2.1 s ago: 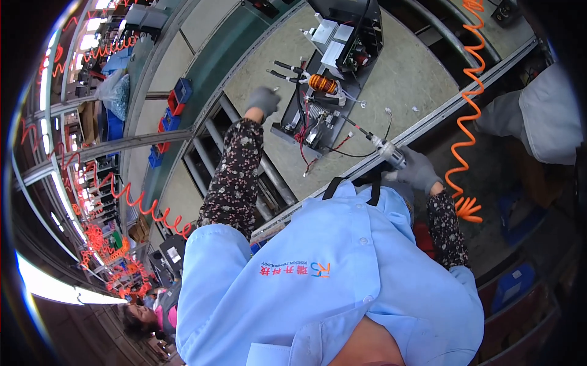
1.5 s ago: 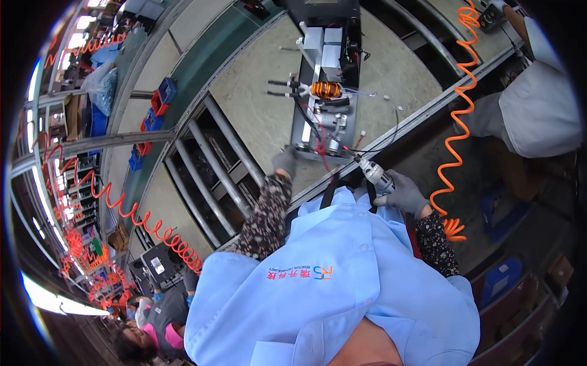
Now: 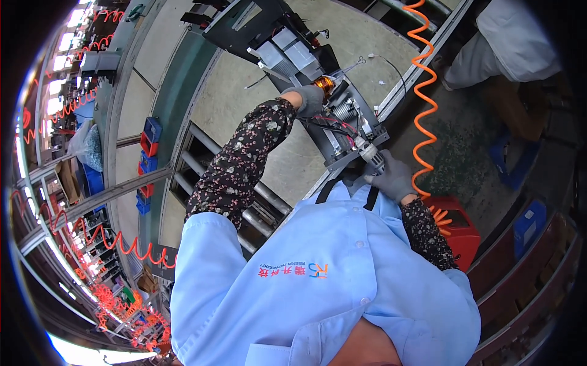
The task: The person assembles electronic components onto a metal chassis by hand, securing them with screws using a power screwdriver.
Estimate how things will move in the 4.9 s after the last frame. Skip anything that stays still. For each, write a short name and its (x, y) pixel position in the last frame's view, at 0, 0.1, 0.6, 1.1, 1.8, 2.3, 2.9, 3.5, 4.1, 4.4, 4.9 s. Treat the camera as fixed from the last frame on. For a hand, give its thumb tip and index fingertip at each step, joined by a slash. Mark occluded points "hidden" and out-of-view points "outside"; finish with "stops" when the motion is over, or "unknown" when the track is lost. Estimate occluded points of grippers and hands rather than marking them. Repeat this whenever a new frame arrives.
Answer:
black metal chassis with electronic components: (307, 78) (307, 78) (306, 78) (302, 80) (306, 76) (299, 78) (299, 78) (301, 79) (300, 82) (304, 80) (286, 68)
silver straight pneumatic screwdriver: (371, 156) (371, 156) (370, 159) (367, 157) (372, 153) (394, 143) (367, 67) (343, 56) (347, 60) (341, 62) (351, 103)
left hand: (314, 111)/(313, 106) (314, 111)/(314, 105) (313, 112)/(313, 108) (311, 116)/(311, 112) (322, 113)/(319, 108) (140, 18)/(140, 21) (307, 176)/(307, 184) (338, 162)/(341, 176) (321, 168)/(318, 175) (325, 168)/(325, 178) (243, 138)/(242, 144)
right hand: (367, 178)/(378, 156) (370, 178)/(380, 158) (365, 179)/(373, 159) (364, 178)/(373, 154) (368, 180)/(377, 156) (390, 173)/(394, 149) (378, 103)/(371, 80) (357, 80)/(348, 65) (368, 80)/(348, 66) (361, 81)/(343, 68) (372, 107)/(353, 95)

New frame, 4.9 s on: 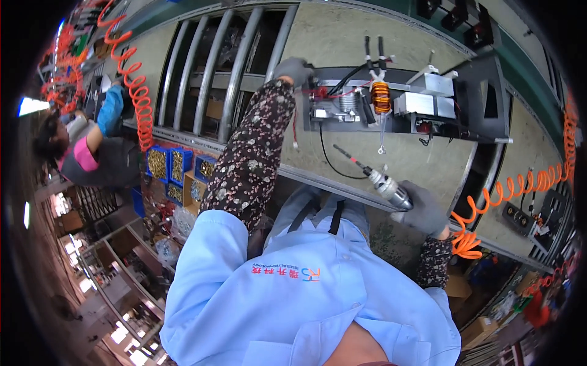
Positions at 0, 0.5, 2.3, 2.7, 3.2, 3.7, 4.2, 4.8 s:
black metal chassis with electronic components: (404, 101) (386, 99) (386, 99) (386, 99) (386, 99) (403, 101) (383, 82) (382, 82)
silver straight pneumatic screwdriver: (391, 190) (354, 185) (389, 168) (383, 166) (378, 157) (417, 137) (444, 90) (447, 70)
small screw: hidden hidden hidden (291, 142) (296, 141) (313, 112) hidden hidden
left hand: (311, 71)/(303, 70) (345, 188)/(349, 178) (225, 185)/(222, 180) (280, 145)/(285, 132) (285, 138)/(293, 128) (351, 81)/(348, 72) (317, 68)/(304, 53) (357, 80)/(352, 82)
right hand: (394, 214)/(398, 189) (354, 201)/(353, 184) (362, 169)/(374, 128) (361, 172)/(382, 138) (350, 170)/(368, 148) (399, 150)/(428, 132) (435, 100)/(455, 83) (439, 81)/(452, 57)

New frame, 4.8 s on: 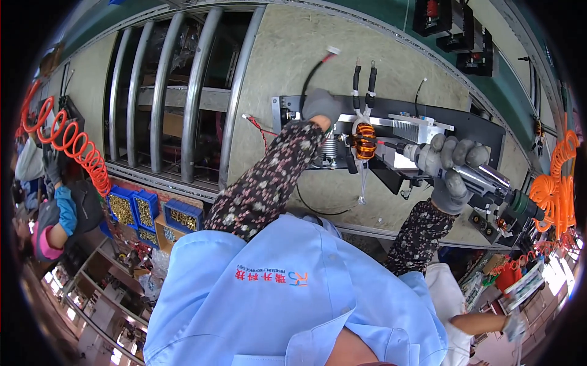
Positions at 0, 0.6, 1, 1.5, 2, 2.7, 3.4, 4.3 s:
silver straight pneumatic screwdriver: (463, 172) (403, 99) (349, 82) (317, 91) (319, 96) (282, 117) (316, 80) (326, 86)
left hand: (333, 101)/(326, 101) (301, 124)/(299, 127) (297, 126)/(295, 128) (299, 131)/(294, 132) (301, 136)/(295, 131) (301, 133)/(283, 116) (299, 129)/(292, 127) (293, 159)/(293, 152)
right hand: (450, 181)/(473, 159) (365, 109)/(366, 86) (314, 98)/(313, 80) (293, 111)/(288, 92) (293, 120)/(285, 100) (277, 138)/(265, 106) (294, 104)/(287, 83) (297, 109)/(289, 91)

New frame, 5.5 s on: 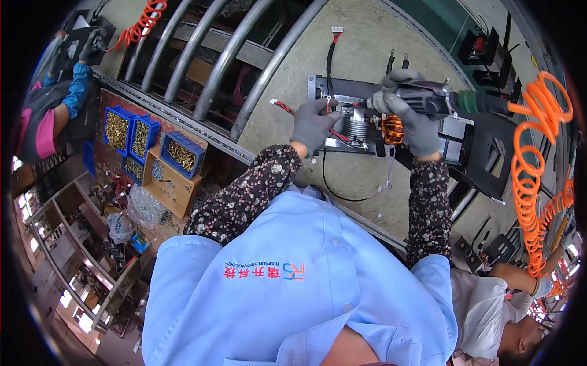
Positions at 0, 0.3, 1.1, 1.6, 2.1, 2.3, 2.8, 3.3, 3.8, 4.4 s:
silver straight pneumatic screwdriver: (424, 101) (439, 112) (438, 114) (441, 116) (448, 108) (445, 93) (412, 79) (410, 77) (397, 82) (394, 83)
left hand: (335, 112)/(335, 104) (349, 113)/(349, 106) (345, 115)/(342, 110) (346, 116)/(343, 112) (343, 113)/(339, 114) (346, 109)/(340, 116) (345, 111)/(339, 113) (346, 113)/(338, 114) (341, 116)/(336, 118) (337, 116)/(331, 117)
right hand: (390, 98)/(392, 77) (417, 104)/(422, 80) (407, 110)/(408, 86) (426, 109)/(427, 86) (431, 107)/(431, 83) (419, 87)/(423, 66) (381, 79)/(381, 61) (379, 78)/(380, 61) (366, 88)/(366, 71) (361, 90)/(360, 71)

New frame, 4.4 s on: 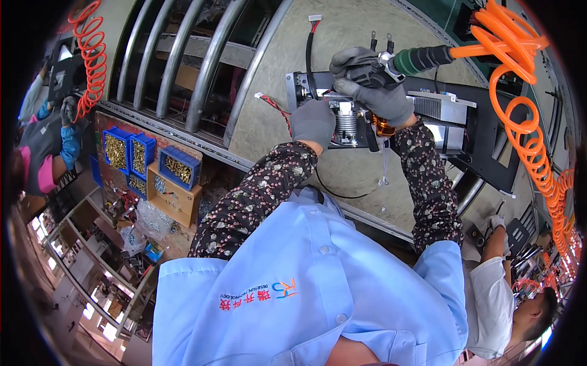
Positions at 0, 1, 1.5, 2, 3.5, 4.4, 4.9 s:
black metal chassis with electronic components: (396, 126) (396, 126) (396, 126) (396, 126) (393, 110) (377, 106) (375, 101)
silver straight pneumatic screwdriver: (376, 70) (329, 57) (334, 62) (335, 61) (465, 130) (494, 85) (508, 80)
left hand: (327, 110)/(322, 112) (326, 114)/(324, 114) (326, 113)/(324, 114) (327, 110)/(325, 109) (294, 96)/(293, 91) (290, 105)/(282, 98) (293, 97)/(287, 92)
right hand: (340, 83)/(336, 62) (300, 84)/(294, 63) (303, 87)/(298, 66) (306, 91)/(300, 71) (509, 151)/(503, 151) (516, 94)/(515, 97) unknown

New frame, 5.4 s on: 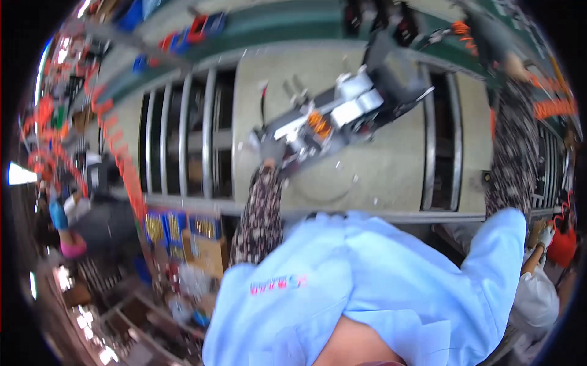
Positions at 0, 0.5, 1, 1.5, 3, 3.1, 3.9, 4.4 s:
black metal chassis with electronic components: (339, 110) (337, 118) (332, 117) (330, 120) (321, 132) (321, 132) (321, 133) (341, 142)
black right-angle pneumatic wrench: (491, 41) (360, 215) (321, 210) (323, 212) (302, 209) (302, 208) (302, 208) (311, 213)
left hand: (289, 141)/(279, 139) (282, 165)/(278, 148) (285, 144)/(288, 138) (257, 133)/(256, 132) (293, 188)/(284, 162) (293, 189)/(283, 162) (295, 188)/(285, 163) (295, 188)/(286, 167)
right hand: (483, 31)/(473, 30) (358, 204)/(347, 205) (319, 200)/(313, 201) (322, 200)/(316, 201) (295, 201)/(296, 204) (295, 201)/(296, 204) (294, 207)/(296, 208) (299, 212)/(302, 213)

